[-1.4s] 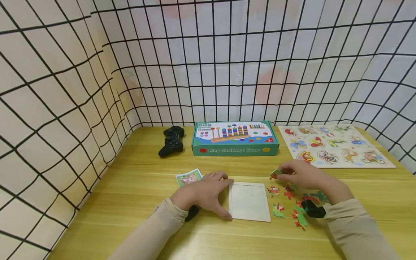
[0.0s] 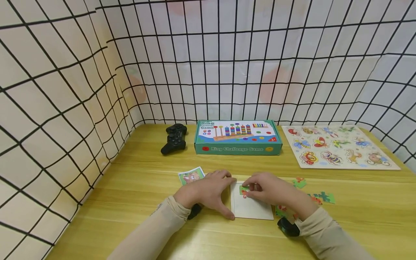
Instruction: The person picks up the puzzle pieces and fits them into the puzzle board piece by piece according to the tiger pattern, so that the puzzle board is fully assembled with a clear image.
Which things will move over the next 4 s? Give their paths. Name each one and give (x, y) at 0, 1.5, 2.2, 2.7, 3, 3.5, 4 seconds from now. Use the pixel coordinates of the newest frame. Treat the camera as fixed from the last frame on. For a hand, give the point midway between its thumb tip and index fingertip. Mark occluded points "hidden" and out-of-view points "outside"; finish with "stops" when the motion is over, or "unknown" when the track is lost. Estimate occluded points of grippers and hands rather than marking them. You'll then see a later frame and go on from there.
right hand: (247, 190) (268, 179) (283, 191) (293, 189) (301, 187) (303, 183) (302, 184)

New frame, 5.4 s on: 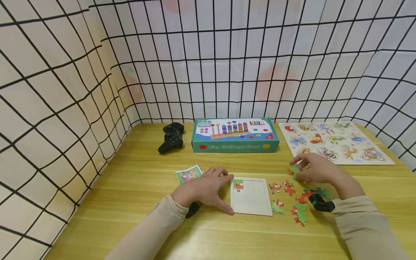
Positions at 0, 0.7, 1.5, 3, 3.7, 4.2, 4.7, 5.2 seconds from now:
green and orange edge puzzle piece: (294, 171) (268, 175) (249, 185) stops
right hand: (294, 172) (271, 174) (254, 182) (247, 186) (247, 186) (246, 185) (269, 176) (291, 175)

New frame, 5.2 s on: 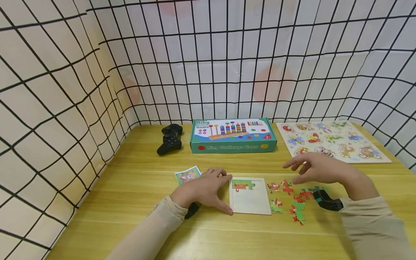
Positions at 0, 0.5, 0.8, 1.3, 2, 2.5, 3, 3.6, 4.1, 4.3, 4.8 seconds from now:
green and teal corner puzzle piece: (316, 190) (316, 190) (316, 190) (316, 190) (319, 191) (316, 187) (315, 186) (305, 175) (279, 176) (272, 182) (262, 187)
right hand: (289, 174) (296, 185) (308, 189) (316, 190) (324, 188) (317, 187) (318, 185) (304, 175) (280, 175) (272, 180) (264, 187)

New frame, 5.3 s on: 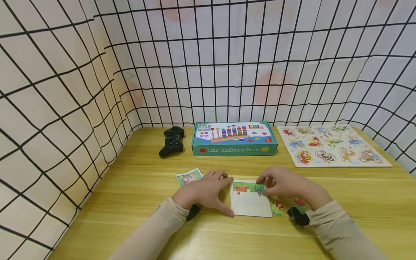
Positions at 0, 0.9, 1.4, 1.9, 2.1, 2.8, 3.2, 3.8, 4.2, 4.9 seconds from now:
tiger face edge puzzle piece: (274, 190) (274, 190) (274, 190) (274, 190) (274, 190) (275, 191) (274, 187) (255, 192) (242, 198) (240, 195)
right hand: (262, 189) (259, 191) (271, 180) (279, 187) (277, 191) (276, 193) (276, 188) (258, 193) (246, 199) (242, 197)

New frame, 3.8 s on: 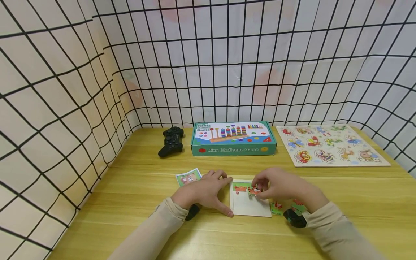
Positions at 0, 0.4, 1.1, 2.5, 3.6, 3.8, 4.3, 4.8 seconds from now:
tiger face edge puzzle piece: (254, 192) (242, 197) stops
right hand: (257, 193) (246, 199) (242, 197) (243, 197) (274, 178) (286, 181) (288, 189) (287, 189)

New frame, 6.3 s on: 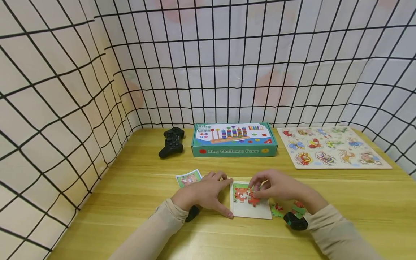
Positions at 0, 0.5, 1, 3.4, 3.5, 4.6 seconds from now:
right hand: (254, 191) (251, 193) (251, 197) (250, 198) (253, 197) (281, 209)

